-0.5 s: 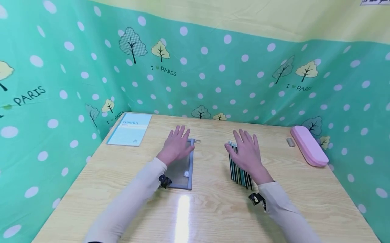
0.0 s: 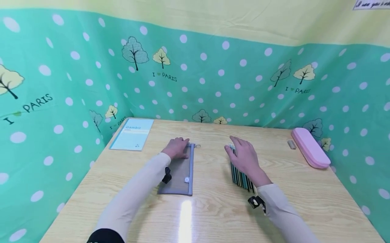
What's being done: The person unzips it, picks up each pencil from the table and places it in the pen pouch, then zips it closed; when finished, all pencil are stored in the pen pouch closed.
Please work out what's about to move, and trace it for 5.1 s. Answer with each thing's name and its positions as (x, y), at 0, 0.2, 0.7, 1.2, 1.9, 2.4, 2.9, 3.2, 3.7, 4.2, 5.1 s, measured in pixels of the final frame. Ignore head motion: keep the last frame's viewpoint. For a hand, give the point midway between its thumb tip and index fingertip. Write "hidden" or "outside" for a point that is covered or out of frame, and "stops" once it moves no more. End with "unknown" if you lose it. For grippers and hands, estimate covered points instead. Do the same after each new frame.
gray mesh zipper pen pouch: (179, 170) (179, 170) (185, 172) (189, 173) (190, 176) (193, 176) (194, 173) (202, 174) (198, 168) (193, 162) (191, 160)
left hand: (186, 148) (187, 148) (193, 144) (200, 144) (198, 145) (198, 145) (192, 141) (189, 143) (181, 138) (172, 135) (167, 135)
right hand: (226, 142) (226, 143) (214, 143) (202, 146) (204, 149) (204, 151) (204, 155) (205, 158) (208, 162) (212, 167) (215, 169)

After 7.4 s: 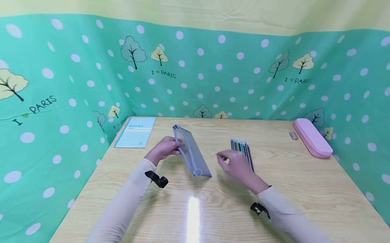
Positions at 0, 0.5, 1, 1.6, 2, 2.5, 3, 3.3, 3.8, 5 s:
dark navy pencil: (252, 160) (252, 160) (252, 160) (253, 164) (254, 165) (253, 164) (231, 158) (219, 155) (204, 151) (194, 145)
right hand: (216, 158) (248, 152) (251, 154) (250, 156) (250, 156) (249, 153) (226, 146) (214, 143) (199, 139) (188, 133)

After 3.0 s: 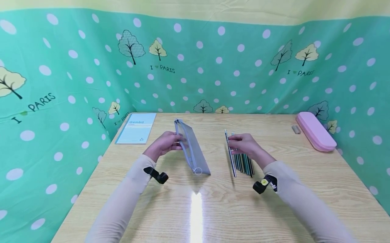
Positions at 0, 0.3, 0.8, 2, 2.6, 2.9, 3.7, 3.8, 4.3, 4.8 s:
dark navy pencil: (230, 153) (218, 150) (203, 146) (192, 141) (193, 143) hidden hidden hidden hidden hidden
right hand: (227, 141) (214, 138) (199, 135) (188, 128) (186, 131) (187, 132) (237, 131) (241, 134) (249, 142) (248, 145)

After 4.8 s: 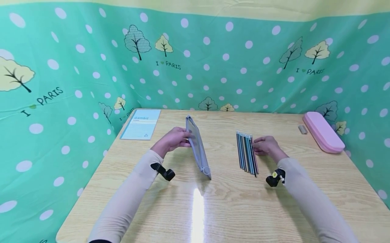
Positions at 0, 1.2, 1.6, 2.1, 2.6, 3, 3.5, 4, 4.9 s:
reddish pink striped pencil: (255, 155) (256, 157) (256, 154) (244, 150) (235, 147) (226, 144) (213, 145) (204, 143) (198, 140)
right hand: (253, 144) (252, 147) (253, 144) (241, 138) (231, 135) (222, 133) (208, 132) (199, 130) (193, 127)

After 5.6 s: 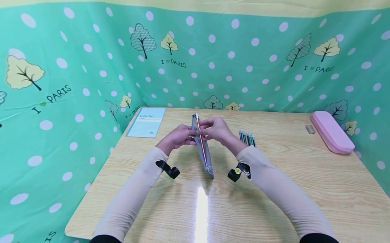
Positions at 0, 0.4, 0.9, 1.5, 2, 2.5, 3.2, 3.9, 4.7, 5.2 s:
black striped pencil: (257, 158) (257, 158) (257, 158) (257, 158) (257, 158) (257, 158) (257, 158) (257, 158) (255, 152) (240, 146)
right hand: (196, 128) (201, 124) (232, 120) (250, 133) (254, 139) (254, 142) (255, 144) (254, 145) (252, 137) (237, 131)

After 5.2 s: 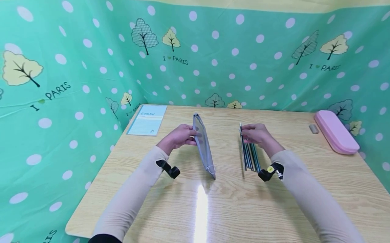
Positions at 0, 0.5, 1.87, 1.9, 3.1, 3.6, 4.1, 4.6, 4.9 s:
black striped pencil: (243, 146) (232, 145) (207, 139) (207, 140) (204, 143) hidden hidden hidden hidden
right hand: (240, 131) (228, 128) (205, 121) (204, 121) (204, 122) (233, 126) (254, 139) (254, 143) (254, 144)

